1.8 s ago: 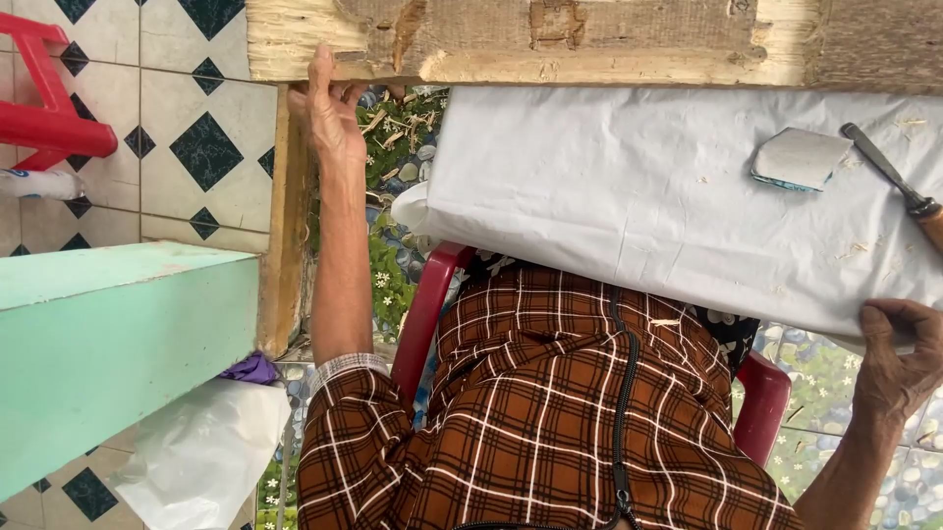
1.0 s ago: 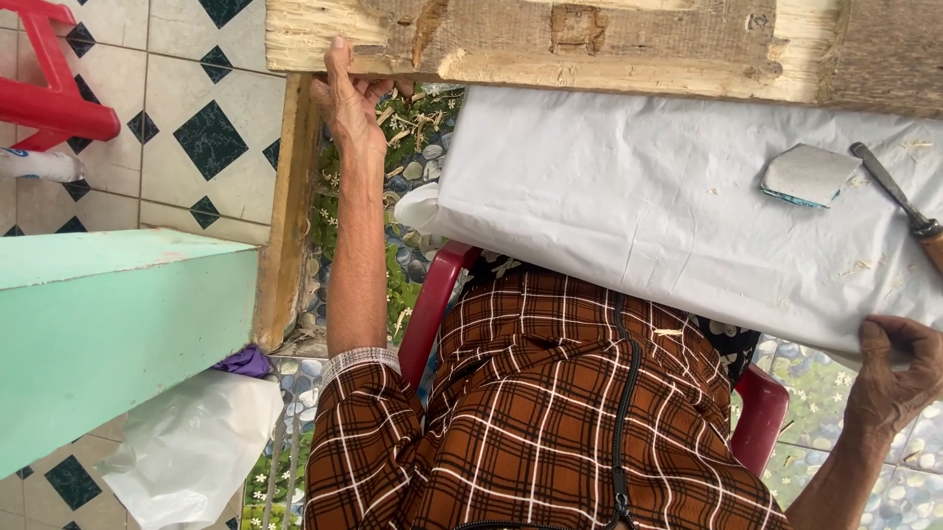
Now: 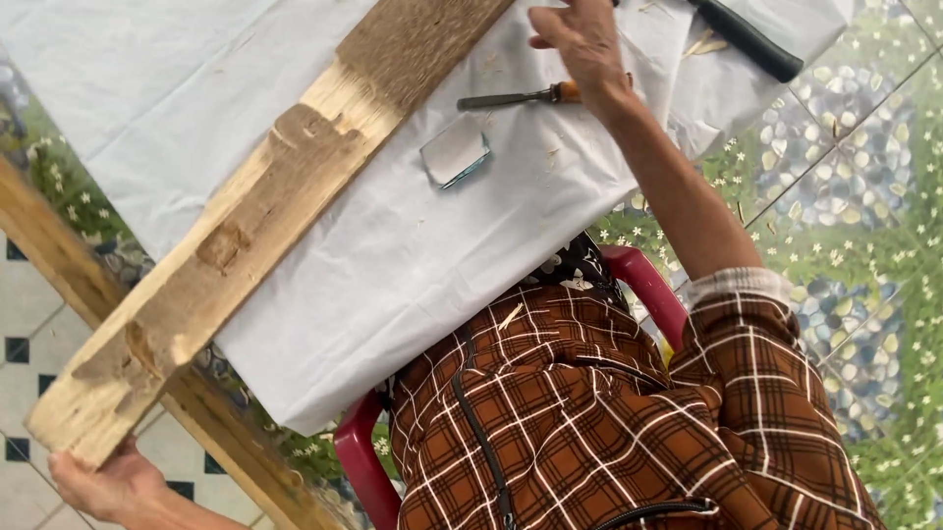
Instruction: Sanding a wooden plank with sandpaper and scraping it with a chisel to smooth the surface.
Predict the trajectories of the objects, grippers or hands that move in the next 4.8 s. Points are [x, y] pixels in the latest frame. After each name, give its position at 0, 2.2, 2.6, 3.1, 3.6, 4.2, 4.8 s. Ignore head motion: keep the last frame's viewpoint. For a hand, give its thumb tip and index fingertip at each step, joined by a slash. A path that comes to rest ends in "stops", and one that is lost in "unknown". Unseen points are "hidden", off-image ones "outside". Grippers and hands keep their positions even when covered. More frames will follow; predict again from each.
wooden plank: [273, 199] [347, 193] [309, 251] [296, 251] [298, 249] [302, 237] [294, 264]
folded grey sandpaper: [455, 152] [455, 152] [459, 146] [453, 153] [465, 165] [289, 303] [283, 302]
left hand: [61, 453]/[63, 424] [208, 398]/[217, 393] [222, 382]/[219, 366] [318, 369]/[210, 371] [329, 363]/[264, 322] [342, 348]/[214, 358] [317, 358]/[208, 373]
right hand: [533, 13]/outside [529, 44]/[529, 51] [470, 165]/[434, 131] [457, 171]/[432, 144] [467, 182]/[455, 161] [278, 306]/[278, 305] [266, 307]/[276, 308]

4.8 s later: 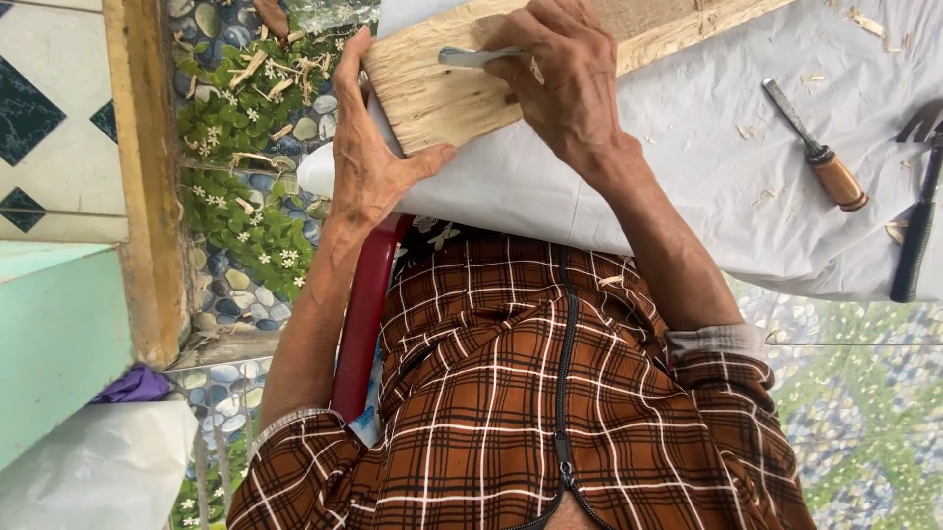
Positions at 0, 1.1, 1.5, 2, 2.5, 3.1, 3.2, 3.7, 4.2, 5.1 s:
wooden plank: [567, 41] [583, 35] [575, 39] [579, 41] [582, 42] [565, 46] [563, 47] [568, 40] [569, 44] [586, 53]
folded grey sandpaper: [477, 57] [445, 67] [443, 75] [424, 110] [442, 114] [463, 117] [427, 96] [431, 113] [431, 114] outside
right hand: [479, 46]/[490, 59] [450, 54]/[454, 60] [452, 60]/[460, 63] [435, 89]/[448, 93] [451, 102]/[456, 95] [478, 106]/[483, 112] [443, 98]/[446, 101] [445, 110]/[453, 117] [459, 117]/[457, 121] outside

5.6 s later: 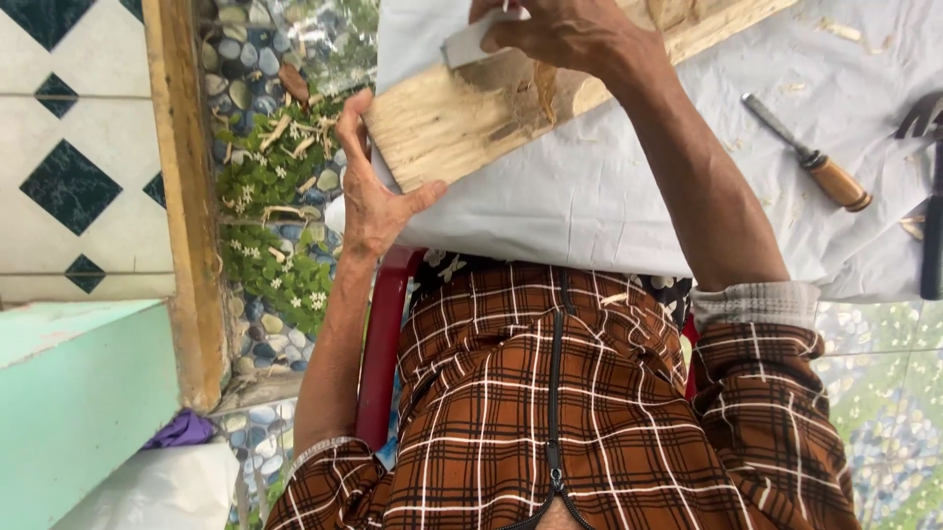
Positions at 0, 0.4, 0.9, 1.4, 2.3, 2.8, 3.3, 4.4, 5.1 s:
wooden plank: [575, 77] [627, 42] [608, 53] [611, 49] [602, 42] [597, 41] [598, 44] [599, 36] [592, 29]
folded grey sandpaper: [465, 47] [454, 48] [495, 26] [450, 46] [398, 60] [374, 81] [387, 108] [408, 32] [480, 118]
left hand: [446, 182]/[361, 97] [444, 185]/[363, 100] [444, 182]/[362, 96] [445, 180]/[364, 95] [443, 172]/[363, 101] [437, 166]/[365, 100] [433, 163]/[361, 98] [425, 151]/[361, 96] [407, 145]/[364, 97]

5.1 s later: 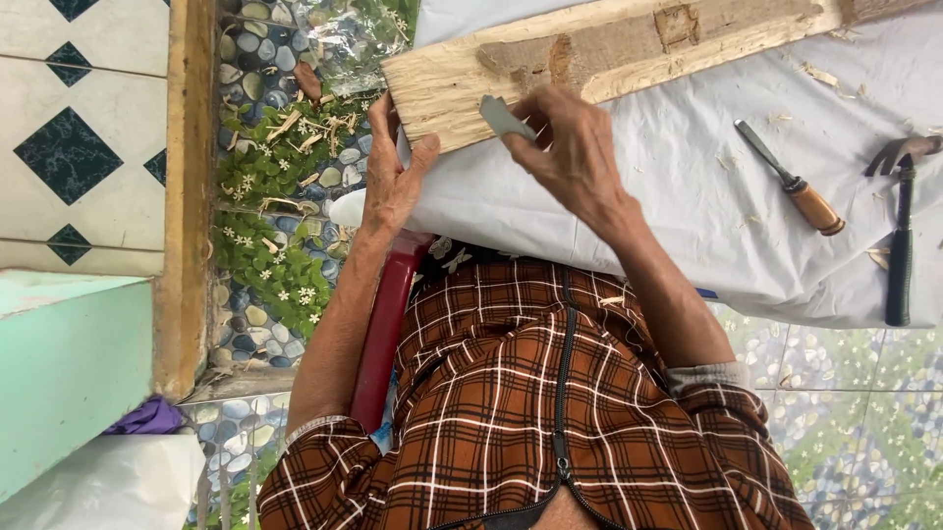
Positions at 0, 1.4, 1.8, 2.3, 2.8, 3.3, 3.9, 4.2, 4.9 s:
wooden plank: [616, 47] [614, 54] [615, 50] [611, 54] [609, 53] [612, 62] [594, 61] [576, 69] [579, 63]
folded grey sandpaper: [505, 119] [491, 116] [492, 117] [478, 131] [471, 126] [485, 126] [449, 126] [475, 110] [454, 95]
left hand: [436, 135]/[397, 89] [421, 118]/[396, 79] [422, 119]/[398, 82] [422, 117]/[401, 82] [422, 118]/[399, 82] [423, 126]/[401, 84] [428, 119]/[407, 80] stops
right hand: [517, 125]/[525, 118] [496, 128]/[493, 92] [490, 132]/[483, 93] [484, 140]/[476, 108] [478, 132]/[468, 105] [484, 135]/[473, 109] [463, 128]/[449, 106] [489, 127]/[476, 101] [482, 126]/[458, 97]

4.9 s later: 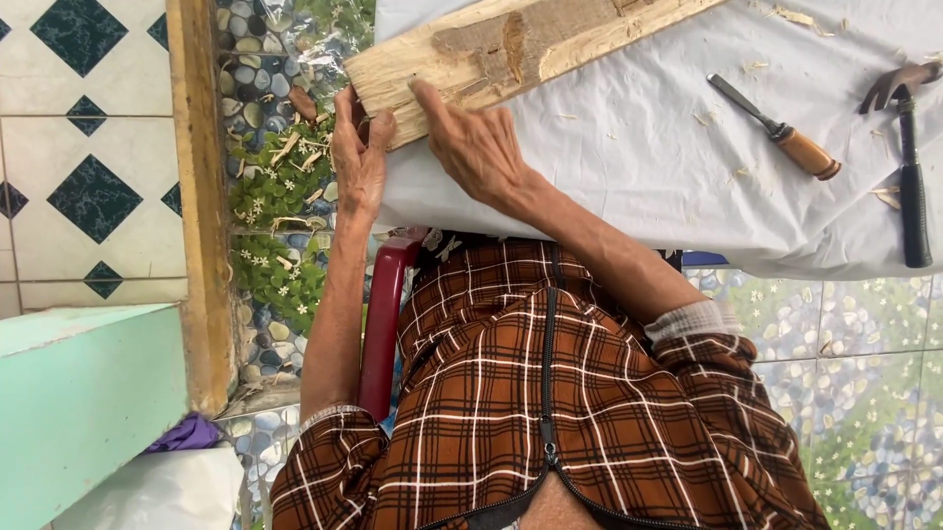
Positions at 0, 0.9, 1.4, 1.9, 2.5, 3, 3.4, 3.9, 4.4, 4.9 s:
wooden plank: [530, 41] [533, 41] [534, 45] [544, 39] [528, 41] [537, 40] [531, 39] [536, 42] [558, 37] [554, 29]
folded grey sandpaper: [418, 91] [397, 80] [403, 66] [392, 65] [395, 88] [407, 83] [415, 61] [386, 39] [384, 78] [418, 37]
right hand: [451, 118]/[422, 92] [417, 92]/[407, 65] [419, 71]/[405, 58] [406, 109]/[386, 59] [407, 122]/[396, 92] [416, 88]/[410, 74] [418, 75]/[415, 67] [397, 57]/[391, 50] [400, 87]/[390, 73] [431, 60]/[423, 46]

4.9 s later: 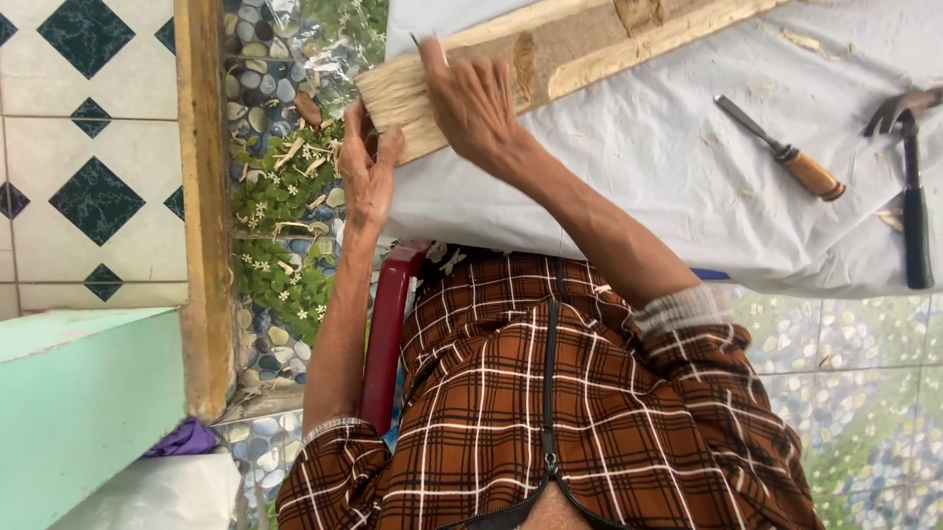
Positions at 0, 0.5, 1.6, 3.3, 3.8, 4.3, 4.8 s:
folded grey sandpaper: [430, 50] [545, 147] [591, 167] [637, 168] stops
thin wood sliver: hidden hidden hidden hidden [710, 41] [647, 11] [644, 17]
left hand: [398, 129]/[379, 104] [403, 135]/[381, 96] [402, 132]/[365, 79] [410, 133]/[369, 86] [419, 134]/[374, 84] [410, 133]/[373, 85] [410, 133]/[373, 84]
right hand: [443, 74]/[435, 60] [544, 155]/[544, 141] [595, 175]/[589, 154] unknown

